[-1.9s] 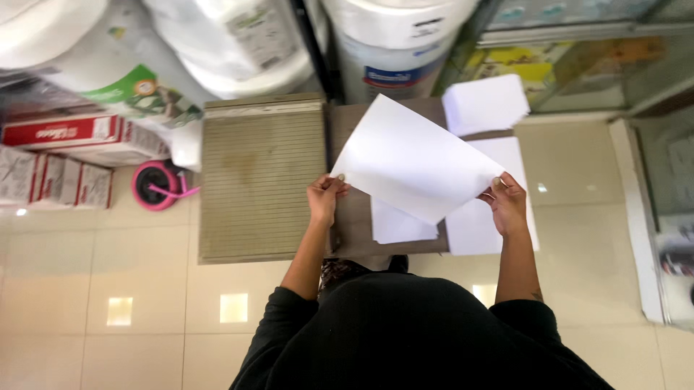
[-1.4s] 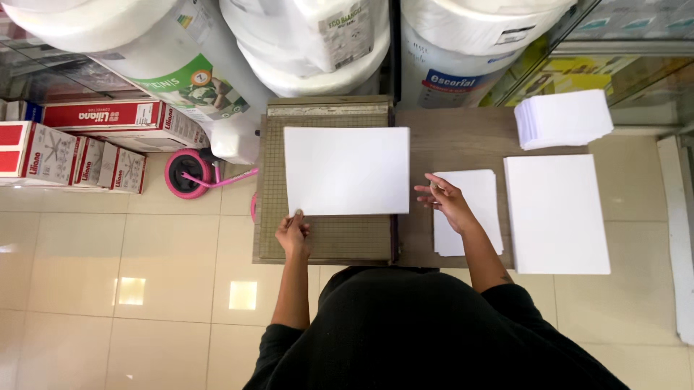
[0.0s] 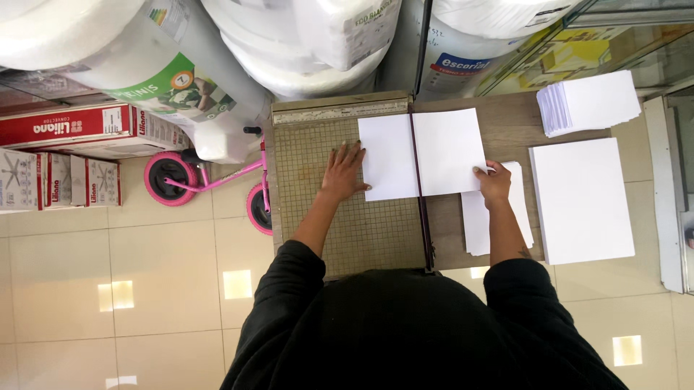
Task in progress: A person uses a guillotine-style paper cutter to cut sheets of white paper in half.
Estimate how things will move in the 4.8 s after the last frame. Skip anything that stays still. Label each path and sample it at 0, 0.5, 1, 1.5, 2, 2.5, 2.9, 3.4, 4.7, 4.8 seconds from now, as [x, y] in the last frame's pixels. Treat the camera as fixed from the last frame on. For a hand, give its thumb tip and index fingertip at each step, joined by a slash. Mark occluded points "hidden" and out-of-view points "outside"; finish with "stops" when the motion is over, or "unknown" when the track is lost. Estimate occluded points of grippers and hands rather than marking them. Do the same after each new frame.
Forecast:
paper cutter blade arm with black handle: [423, 46] [423, 46] [423, 46] outside [460, 46] [440, 226] [429, 216] [450, 232] [412, 21] [412, 21]
left hand: [370, 188]/[365, 151] [370, 184]/[364, 147] [373, 180]/[368, 142] [365, 182]/[360, 141] [369, 185]/[362, 146] [367, 189]/[359, 151] [368, 195]/[360, 156] [369, 192]/[360, 154] [389, 192]/[379, 153] [394, 192]/[385, 153]
right hand: [475, 168]/[483, 161] [480, 164]/[488, 157] [483, 65]/[490, 51] outside outside [454, 320]/[466, 303] [438, 321]/[448, 312] [459, 324]/[471, 305] [418, 144]/[438, 131] [422, 160]/[440, 146]

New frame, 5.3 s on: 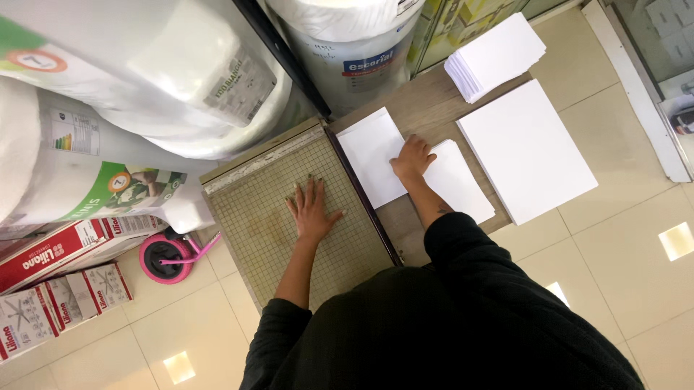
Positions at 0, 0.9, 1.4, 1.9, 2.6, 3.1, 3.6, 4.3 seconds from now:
white paper sheet: [374, 157] [452, 196] [443, 203] stops
white paper sheet: hidden [541, 158] [541, 158] [543, 152] [546, 156] [487, 163] [362, 200] [319, 207]
left hand: [343, 213]/[321, 180] [365, 221]/[352, 197] [491, 246]/[504, 219] [514, 239]/[519, 213] [517, 223]/[525, 200] [433, 183]/[438, 179] [304, 231]/[303, 228] [291, 251]/[289, 253]
right hand: [395, 158]/[410, 144] [480, 197]/[502, 188] [570, 197]/[617, 180] [569, 196]/[611, 179] [599, 199]/[601, 192] [551, 207]/[553, 203] [441, 174]/[440, 167] [384, 190]/[387, 182]

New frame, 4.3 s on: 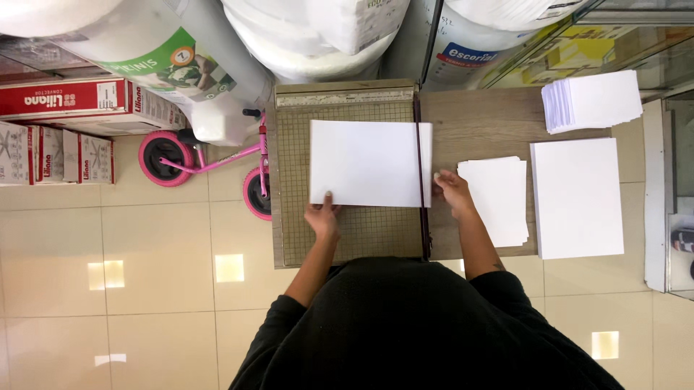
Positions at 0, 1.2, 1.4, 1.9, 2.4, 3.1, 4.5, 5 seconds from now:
paper cutter blade arm with black handle: [430, 43] [430, 43] [430, 43] [430, 43] outside [458, 154] [451, 188] [472, 3]
white paper sheet: [371, 164] [420, 138] [419, 136] [418, 135] [413, 133] [414, 138] [420, 141] [408, 143]
left hand: [328, 193]/[323, 195] [367, 168]/[363, 129] [366, 166]/[362, 128] [368, 158]/[364, 118] [367, 158]/[362, 116] [368, 163]/[365, 127] [370, 169]/[365, 129] [368, 163]/[363, 122]
right hand: [437, 174]/[440, 169] [476, 146]/[482, 135] [479, 146]/[484, 135] [492, 6]/outside outside [470, 212]/[489, 191] [457, 260]/[475, 237] [460, 24]/outside

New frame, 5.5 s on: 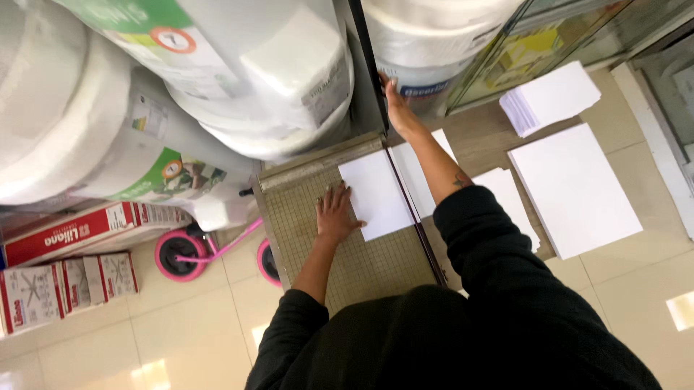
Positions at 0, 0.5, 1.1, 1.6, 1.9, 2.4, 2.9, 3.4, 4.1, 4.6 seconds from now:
paper cutter blade arm with black handle: [371, 60] [360, 84] stops
white paper sheet: [399, 184] [402, 181] [414, 171] [429, 164] [477, 210] [481, 219] stops
left hand: [365, 225]/[348, 190] [376, 223]/[358, 187] [381, 231]/[360, 185] [379, 228]/[362, 184] [379, 233]/[365, 196] [400, 257]/[386, 228] [404, 257]/[393, 233] [497, 271]/[500, 243] [544, 276]/[554, 245] [543, 275]/[555, 249]
right hand: [394, 75]/[382, 70] [397, 162]/[410, 147] [435, 173]/[452, 163] [457, 169]/[460, 170] [504, 210]/[507, 211] [508, 222]/[530, 218] [537, 252]/[542, 255] [599, 260]/[624, 259] [601, 230]/[636, 219] [621, 226]/[626, 228]

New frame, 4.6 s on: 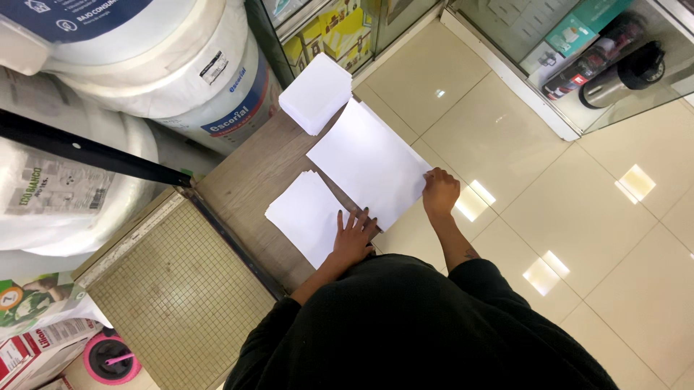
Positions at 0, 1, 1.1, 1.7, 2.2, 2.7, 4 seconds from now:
white paper sheet: [369, 163] [244, 222] [227, 241] [188, 301] [193, 273] [208, 234] [232, 213]
left hand: [374, 249]/[376, 220] [239, 289]/[242, 291] [228, 306]/[232, 308] [175, 380]/[181, 378] [158, 357]/[161, 355] [194, 302]/[171, 287] [198, 270]/[176, 250]
right hand: [427, 175]/[430, 175] [294, 214]/[285, 197] [276, 234]/[266, 218] [218, 265]/[218, 246] [231, 257]/[239, 237] [250, 227]/[248, 214] [273, 202]/[268, 193]

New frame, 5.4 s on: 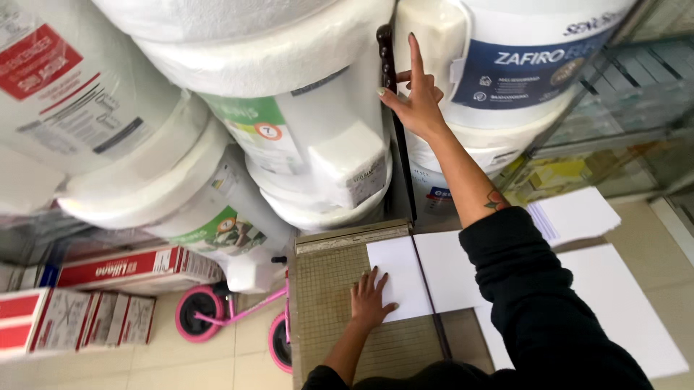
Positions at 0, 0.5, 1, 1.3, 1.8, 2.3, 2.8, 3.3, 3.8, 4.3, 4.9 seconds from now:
paper cutter blade arm with black handle: [399, 125] [441, 245] [446, 348] [451, 331] [468, 353] [433, 213] [411, 181] stops
white paper sheet: [425, 274] [422, 285] [426, 282] [432, 287] [433, 280] [420, 285] [427, 283] [434, 278] [448, 272] [447, 269] [443, 266]
left hand: [396, 304]/[386, 273] [399, 312]/[390, 281] [398, 317]/[387, 285] [403, 320]/[391, 288] [405, 318]/[393, 285] [403, 311]/[391, 282] [403, 313]/[392, 282] [416, 318]/[404, 286] [422, 311]/[409, 287] [422, 338]/[412, 314] [412, 344]/[409, 317]
right hand: [377, 89]/[411, 39] [434, 249]/[442, 244] outside outside outside [428, 244]/[426, 201] [427, 188]/[419, 181] [430, 252]/[443, 232] [467, 276]/[477, 267] [467, 274]/[481, 266] [462, 276]/[473, 271]

